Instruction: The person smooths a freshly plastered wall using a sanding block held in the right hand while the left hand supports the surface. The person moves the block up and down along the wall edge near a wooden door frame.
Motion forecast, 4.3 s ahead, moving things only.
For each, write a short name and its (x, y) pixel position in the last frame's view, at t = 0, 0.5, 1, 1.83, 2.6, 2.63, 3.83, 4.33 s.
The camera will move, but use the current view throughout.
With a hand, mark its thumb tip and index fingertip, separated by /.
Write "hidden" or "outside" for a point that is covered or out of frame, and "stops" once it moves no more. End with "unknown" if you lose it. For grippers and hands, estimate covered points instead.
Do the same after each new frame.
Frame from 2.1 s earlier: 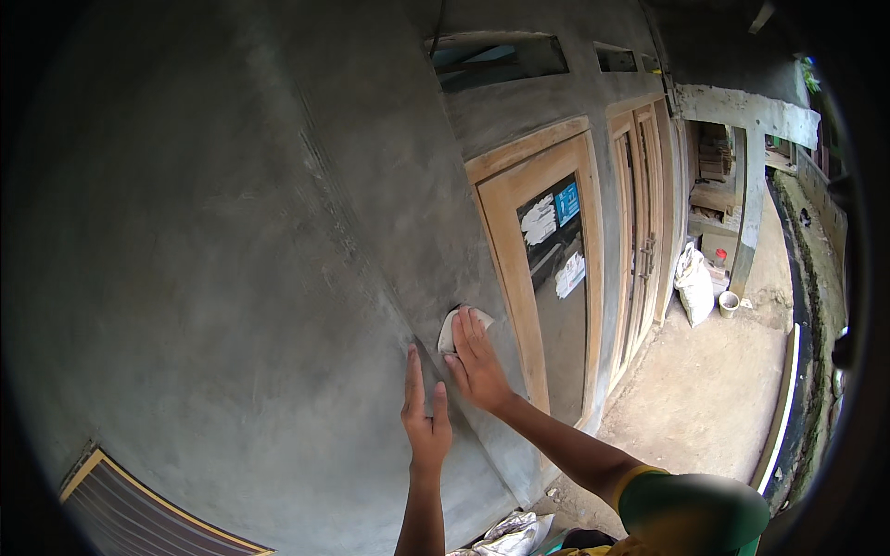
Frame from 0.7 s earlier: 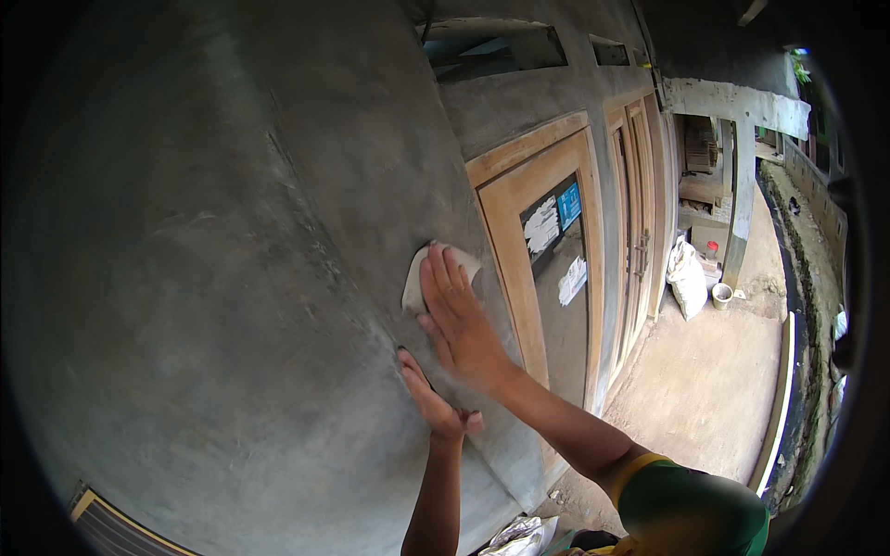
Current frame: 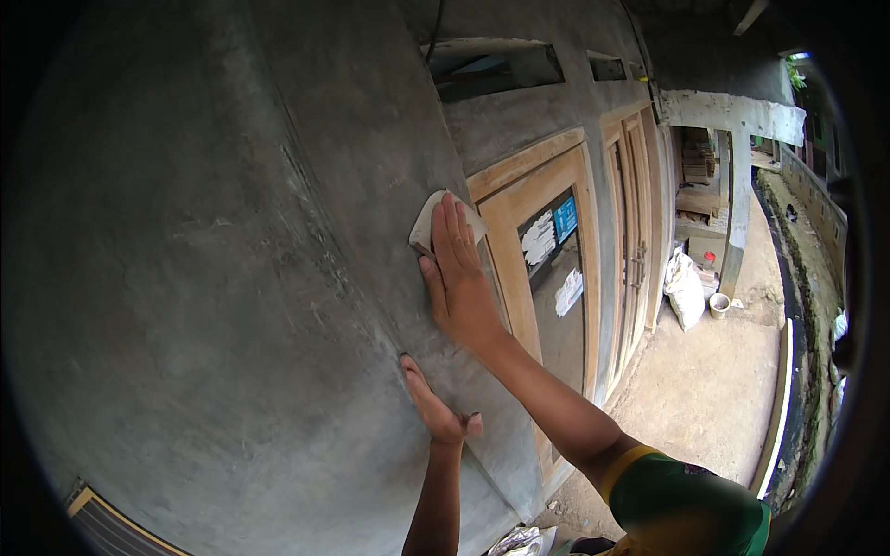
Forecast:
folded beige sandpaper pad: (445, 224) (446, 251) (436, 216) (429, 170) (425, 146) (428, 149) (431, 104) (430, 180)
left hand: (481, 415)/(404, 370) (478, 406)/(409, 366) (480, 403)/(413, 366) (483, 398)/(418, 364) (481, 400)/(417, 368) (481, 400)/(418, 367) (462, 362)/(403, 340) (459, 362)/(412, 336)
right hand: (421, 278)/(437, 221) (429, 267)/(440, 212) (417, 251)/(427, 189) (434, 229)/(428, 171) (426, 212)/(426, 150) (425, 210)/(426, 148) (419, 156)/(428, 94) (411, 200)/(408, 126)

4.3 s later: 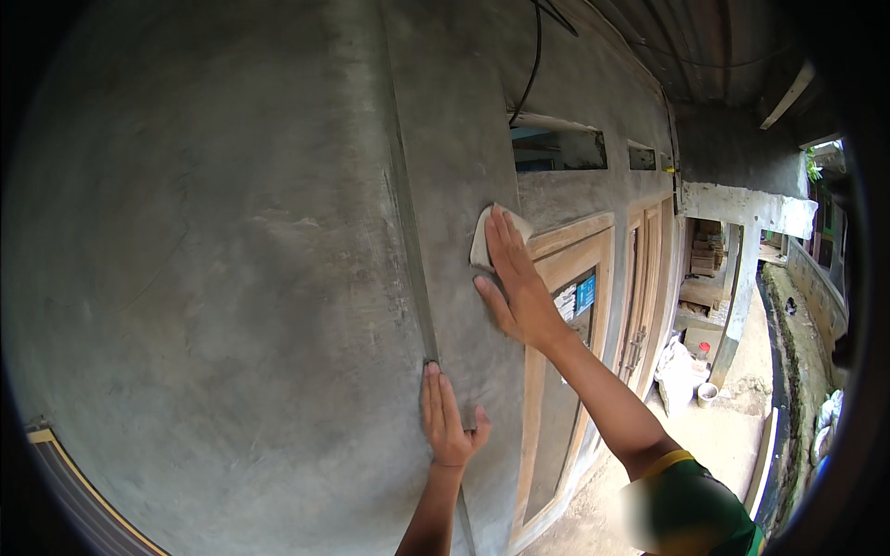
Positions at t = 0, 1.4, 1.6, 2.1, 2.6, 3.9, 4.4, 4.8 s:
folded beige sandpaper pad: (496, 236) (465, 233) (463, 238) (456, 253) (433, 245) (455, 388) (455, 382) (479, 360)
left hand: (477, 406)/(440, 374) (483, 414)/(436, 376) (484, 414)/(436, 374) (483, 416)/(437, 376) (482, 418)/(431, 377) (439, 464)/(425, 422) (438, 489)/(435, 457) (451, 474)/(429, 442)
right hand: (474, 250)/(488, 184) (448, 297)/(460, 235) unknown

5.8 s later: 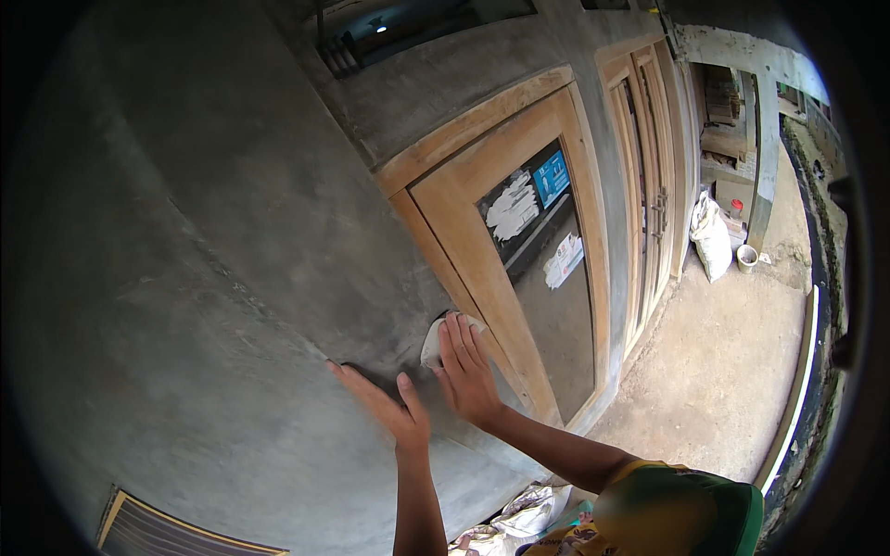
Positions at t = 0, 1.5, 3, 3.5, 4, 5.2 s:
folded beige sandpaper pad: (449, 338) (367, 280) (338, 203) (312, 166) (324, 136) (202, 67)
left hand: (396, 379)/(340, 367) (394, 407)/(351, 377) (388, 346)/(318, 338) (391, 347)/(319, 336) (386, 345)/(323, 334) (389, 342)/(330, 330)
right hand: (426, 355)/(436, 307) (375, 328)/(350, 284) (361, 258)/(321, 208) (337, 225)/(300, 169) (312, 176)/(284, 116) (210, 121)/(180, 74)

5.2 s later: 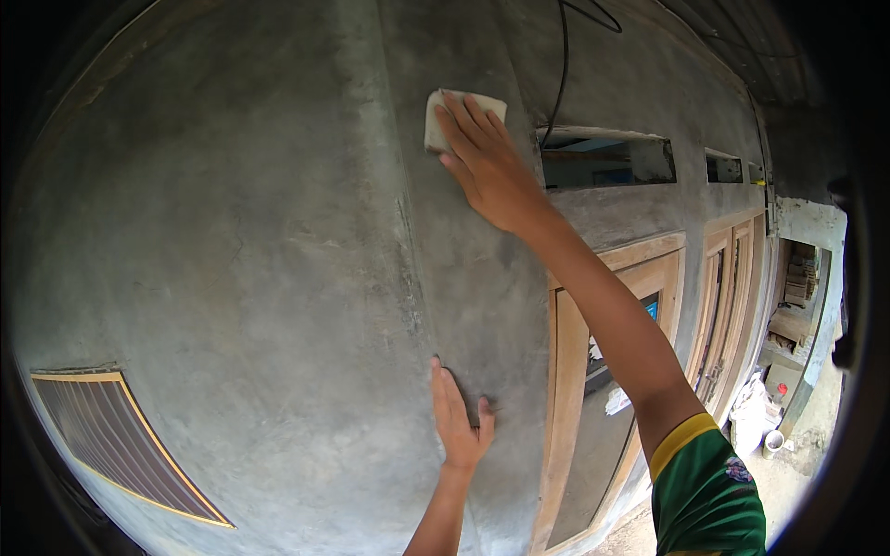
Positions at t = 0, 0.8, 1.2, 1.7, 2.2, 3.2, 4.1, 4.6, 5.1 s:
folded beige sandpaper pad: (463, 121) (436, 136) (451, 215) (473, 343) (489, 419) outside (279, 380) (346, 378) (389, 400)
left hand: (479, 399)/(445, 367) (465, 402)/(443, 366) (452, 415)/(435, 373) (453, 437)/(431, 402) (460, 503)/(449, 472) outside/(396, 544) (314, 398)/(287, 370) (368, 400)/(353, 367) (401, 419)/(400, 387)
right hand: (448, 165)/(444, 114) (415, 182)/(404, 120) (442, 270)/(433, 215) (460, 367)/(451, 323) (485, 446)/(472, 418) (431, 554)/(433, 552) (470, 417)/(498, 380) unknown

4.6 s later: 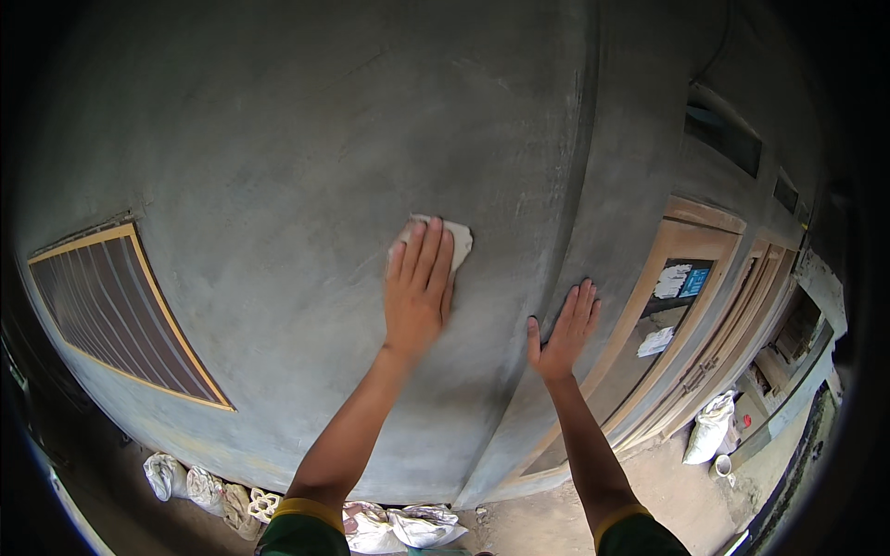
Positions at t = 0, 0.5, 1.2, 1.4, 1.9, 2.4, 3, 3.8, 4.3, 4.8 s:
folded beige sandpaper pad: (434, 243) (472, 278) (456, 201) (425, 253) (414, 246) (426, 161) (466, 59) outside (409, 205) (399, 454)
left hand: (451, 273)/(450, 232) (476, 302)/(491, 265) (467, 250)/(466, 204) (444, 274)/(438, 229) (432, 265)/(432, 221) (447, 192)/(457, 140) (474, 106)/(485, 61) (476, 16)/outside (419, 237)/(427, 196) (397, 460)/(399, 453)

